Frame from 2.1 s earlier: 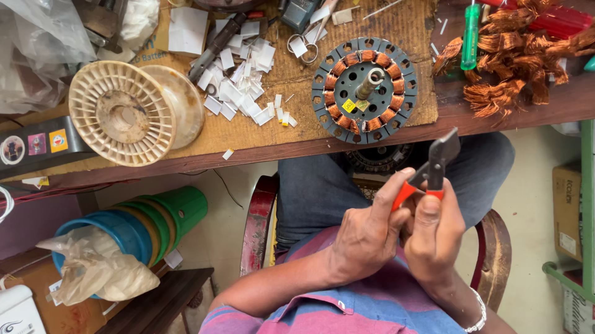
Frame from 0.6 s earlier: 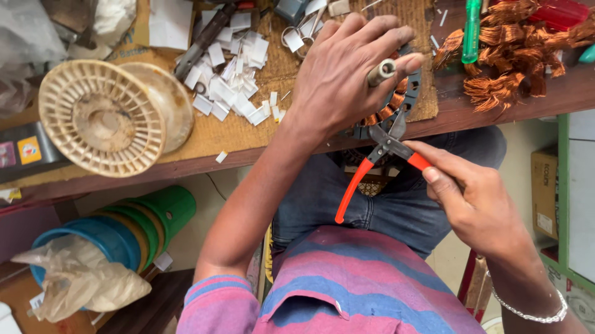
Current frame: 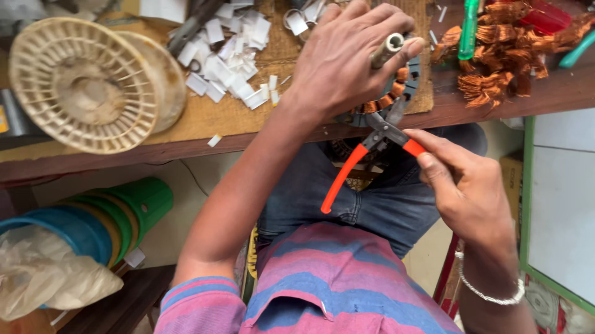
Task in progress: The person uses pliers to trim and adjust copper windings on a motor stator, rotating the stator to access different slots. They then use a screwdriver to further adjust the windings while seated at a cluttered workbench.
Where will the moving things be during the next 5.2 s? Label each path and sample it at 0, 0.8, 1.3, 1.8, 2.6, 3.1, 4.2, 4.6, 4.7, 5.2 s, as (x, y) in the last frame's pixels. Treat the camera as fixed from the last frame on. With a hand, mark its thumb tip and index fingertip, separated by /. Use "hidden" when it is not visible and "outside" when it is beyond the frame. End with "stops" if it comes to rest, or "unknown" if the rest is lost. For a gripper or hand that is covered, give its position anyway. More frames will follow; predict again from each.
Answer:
orange-handled cutting pliers: (383, 135) (391, 138) (378, 144) (404, 149) (473, 148) (453, 143) (391, 138) (376, 136) (376, 132) (380, 137)
motor stator with copper windings: (370, 76) (361, 69) (361, 69) (372, 81) (371, 79) (371, 79) (370, 77) (366, 75) (365, 69) (356, 69)
left hand: (414, 50)/(401, 32) (375, 222)/(358, 226) (381, 223)/(365, 228) (409, 87)/(372, 10) (380, 154)/(372, 140) (433, 186)/(431, 194) (422, 52)/(411, 12) (416, 55)/(406, 24) (424, 57)/(413, 16) (358, 209)/(340, 211)
right hand: (423, 158)/(414, 134) (426, 159)/(418, 138) (392, 173)/(358, 183) (398, 179)/(386, 187) (478, 171)/(438, 160) (470, 169)/(463, 150) (430, 155)/(416, 129) (407, 150)/(400, 123) (407, 147)/(398, 124) (419, 160)/(406, 134)

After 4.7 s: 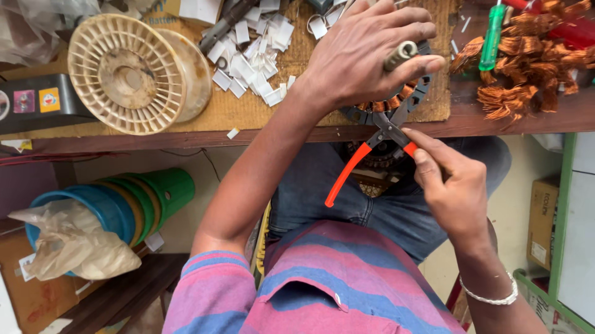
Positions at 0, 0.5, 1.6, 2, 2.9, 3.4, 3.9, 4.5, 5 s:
orange-handled cutting pliers: (387, 135) (391, 141) (374, 149) (403, 149) (465, 161) (439, 168) (400, 157) (390, 141) (385, 139)
motor stator with copper windings: (381, 76) (373, 76) (354, 85) (387, 88) (373, 79) (373, 79) (373, 79) (384, 87) (371, 76)
left hand: (435, 65)/(428, 28) (363, 208)/(347, 209) (401, 99)/(376, 12) (416, 89)/(406, 34) (400, 124)/(382, 92) (401, 196)/(399, 204) (410, 105)/(395, 24) (418, 68)/(413, 53) (378, 117)/(347, 97)
right hand: (416, 152)/(409, 130) (427, 166)/(417, 141) (383, 180)/(365, 193) (399, 188)/(385, 196) (459, 196)/(440, 166) (452, 195)/(445, 170) (433, 180)/(419, 159) (421, 159)/(416, 133) (425, 164)/(406, 140)

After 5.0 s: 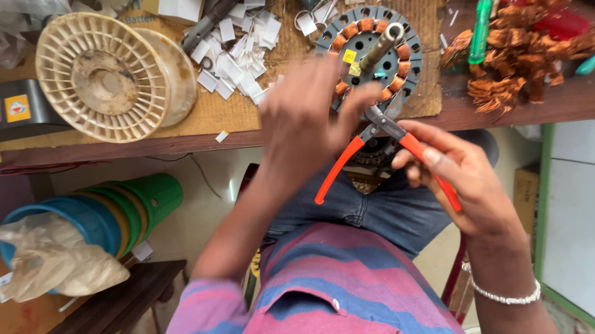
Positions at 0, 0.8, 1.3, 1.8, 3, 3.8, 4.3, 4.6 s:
orange-handled cutting pliers: (383, 127) (388, 130) (406, 128) (413, 123) (404, 155) (388, 123) stops
motor stator with copper windings: (368, 60) (368, 60) (379, 74) (390, 67) (373, 68) (376, 63) (366, 64) (366, 64)
left hand: (380, 102)/(346, 81) (396, 191)/(372, 186) (425, 76)/(405, 26) (435, 81)/(427, 28) (381, 153)/(363, 104) (415, 44)/(407, 21) (357, 146)/(325, 146) (370, 210)/(351, 208)
right hand: (426, 153)/(405, 128) (408, 158)/(373, 179) (408, 164)/(394, 178) (415, 168)/(389, 169) (437, 183)/(425, 160) (421, 147)/(414, 116) (437, 156)/(412, 128) (416, 161)/(413, 126)

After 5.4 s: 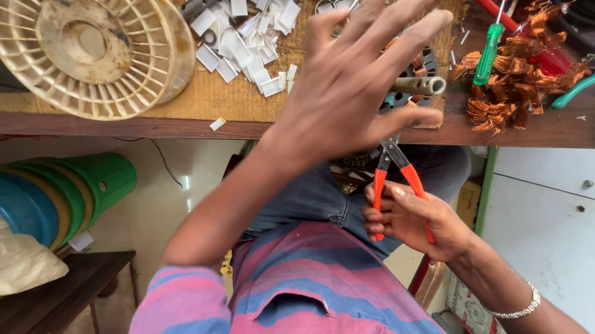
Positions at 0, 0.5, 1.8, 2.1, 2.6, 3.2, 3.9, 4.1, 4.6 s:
orange-handled cutting pliers: (391, 156) (406, 151) (463, 205) (455, 200) (398, 160) (389, 145) (395, 134) (407, 140) (393, 148)
motor stator with copper windings: (383, 82) (404, 90) (401, 82) (401, 82) (398, 83) (392, 85) (388, 69) (385, 78) (385, 78)
left hand: (453, 121)/(439, 28) (460, 111)/(463, 21) (436, 233)/(423, 224) (420, 209)/(412, 194) (450, 94)/(453, 34) (463, 74)/(458, 30) (456, 88)/(442, 14) (395, 147)/(356, 124) (373, 216)/(359, 195)
right hand: (401, 195)/(375, 202) (395, 190)/(372, 178) (472, 222)/(462, 201) (462, 230)/(460, 198) (436, 183)/(415, 165) (424, 168)/(405, 158) (430, 161)/(424, 146) (437, 179)/(428, 140) (412, 180)/(407, 156)

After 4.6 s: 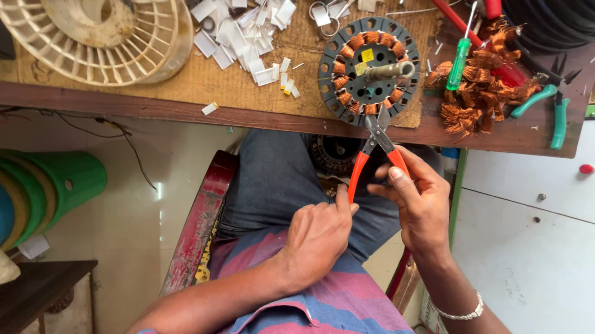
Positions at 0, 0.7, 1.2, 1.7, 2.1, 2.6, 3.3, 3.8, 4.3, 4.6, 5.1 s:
orange-handled cutting pliers: (377, 140) (372, 145) (388, 150) (434, 177) (421, 175) (437, 174) (421, 164) (398, 136) (382, 135) (386, 129) (393, 128)
motor stator with copper windings: (369, 71) (369, 71) (382, 78) (405, 66) (396, 72) (415, 67) (408, 67) (386, 75) (369, 84) (371, 79) (373, 67)
left hand: (356, 206)/(343, 187) (420, 95)/(415, 26) (423, 96)/(417, 40) (425, 88)/(431, 20) (380, 133)/(399, 100) (416, 139)/(423, 107) (396, 183)/(391, 152) (446, 62)/(435, 9) (439, 60)/(436, 24) (438, 57)/(431, 26) (403, 111)/(361, 87)
right hand: (394, 170)/(389, 149) (373, 183)/(353, 196) (381, 178)/(366, 182) (413, 193)/(384, 193) (406, 190)/(385, 187) (435, 198)/(415, 177) (432, 193)/(428, 170) (426, 156)/(412, 141) (409, 150)/(405, 127) (413, 154)/(396, 135) (426, 163)/(404, 135)

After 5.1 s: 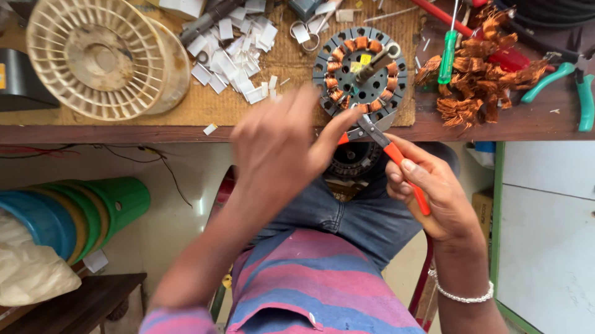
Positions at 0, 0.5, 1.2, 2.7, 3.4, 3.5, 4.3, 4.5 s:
orange-handled cutting pliers: (368, 133) (367, 139) (380, 133) (371, 176) (370, 150) (371, 151) (370, 136) (372, 134)
left hand: (356, 118)/(317, 101) (347, 208)/(334, 201) unknown
right hand: (403, 163)/(382, 137) (380, 169)/(384, 139) (409, 150)/(400, 133) (402, 199)/(385, 179) (399, 172)/(385, 155) (401, 172)/(385, 156) (397, 158)/(394, 134) (407, 156)/(386, 136)

